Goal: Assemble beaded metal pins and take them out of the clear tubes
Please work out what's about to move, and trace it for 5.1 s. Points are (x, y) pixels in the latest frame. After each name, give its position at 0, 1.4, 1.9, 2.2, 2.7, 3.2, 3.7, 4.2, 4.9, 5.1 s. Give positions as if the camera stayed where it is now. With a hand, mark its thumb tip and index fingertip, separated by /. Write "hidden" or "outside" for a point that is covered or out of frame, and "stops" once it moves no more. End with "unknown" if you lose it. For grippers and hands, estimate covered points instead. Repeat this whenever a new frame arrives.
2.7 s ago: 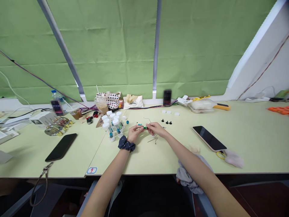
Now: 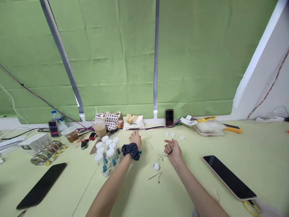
green beaded metal pin with black base: (169, 149) (154, 157) (152, 155) (153, 156) (153, 155) (153, 156) (150, 155) (150, 154) (148, 157) (147, 157)
left hand: (144, 138)/(144, 134) (150, 162)/(151, 153) (150, 162)/(150, 153) (150, 163)/(151, 154) (150, 162)/(151, 154) (151, 163)/(151, 154) (146, 161)/(148, 153) stops
right hand: (172, 139)/(167, 142) (161, 145)/(156, 143) (164, 141)/(162, 144) (163, 144)/(162, 146) (164, 142)/(163, 146) (161, 143)/(161, 148) (157, 147)/(161, 151) (158, 147)/(163, 151) (157, 148)/(158, 150) (156, 149)/(156, 145)

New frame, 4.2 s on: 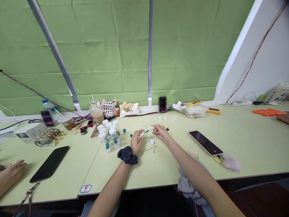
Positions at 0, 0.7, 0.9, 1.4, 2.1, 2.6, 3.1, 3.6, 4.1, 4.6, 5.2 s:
green beaded metal pin with black base: (146, 131) (144, 133) (143, 133) (143, 133) (140, 135) (141, 136) stops
white tube cap: (173, 120) (173, 120) (173, 120) (173, 120) (173, 120) (173, 120) (173, 120) (173, 120) (167, 120) (160, 120) (149, 125)
right hand: (152, 125)/(157, 128) (152, 125)/(152, 127) (151, 125)/(150, 123) (152, 125)/(151, 123) (152, 136)/(149, 135) (153, 126)/(151, 127) (152, 124)/(151, 124) (156, 121)/(155, 122) (171, 124)/(170, 122) (161, 120)/(160, 118) (151, 125)/(149, 123)

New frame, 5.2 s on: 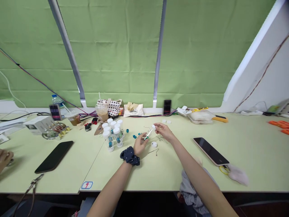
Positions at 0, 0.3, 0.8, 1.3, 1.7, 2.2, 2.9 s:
clear plastic tube: (149, 134) (148, 135) (147, 136) (147, 137) (145, 137) (134, 136) hidden
white tube cap: (154, 127) (153, 128) (153, 130) (153, 131) (151, 131) (133, 129) hidden
left hand: (148, 139)/(148, 134) (149, 139)/(148, 134) (149, 139)/(148, 136) (148, 140)/(147, 137) (147, 139)/(146, 137) (137, 136)/(132, 128) (131, 133)/(128, 123)
right hand: (156, 127)/(154, 125) (155, 128)/(152, 125) (155, 130)/(151, 127) (155, 132)/(151, 129) (152, 131)/(148, 128) (167, 124)/(167, 123) (169, 133)/(168, 130)

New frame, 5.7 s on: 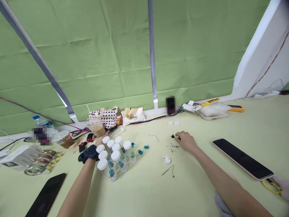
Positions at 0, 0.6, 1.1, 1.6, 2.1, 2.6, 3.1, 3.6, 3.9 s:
teal blue bead: (140, 152) (140, 152) (140, 152) (145, 153) (150, 154) (155, 155) (156, 158) stops
thin metal pin: hidden hidden hidden hidden (171, 149) (163, 146) (158, 155) (159, 155) (159, 153)
right hand: (177, 139)/(176, 136) (174, 140)/(174, 137) (174, 139)/(173, 134) (174, 145)/(173, 146) (176, 152)/(176, 151) (168, 147)/(166, 149) (160, 155)/(159, 157) (162, 155)/(161, 158) (162, 155)/(162, 158)

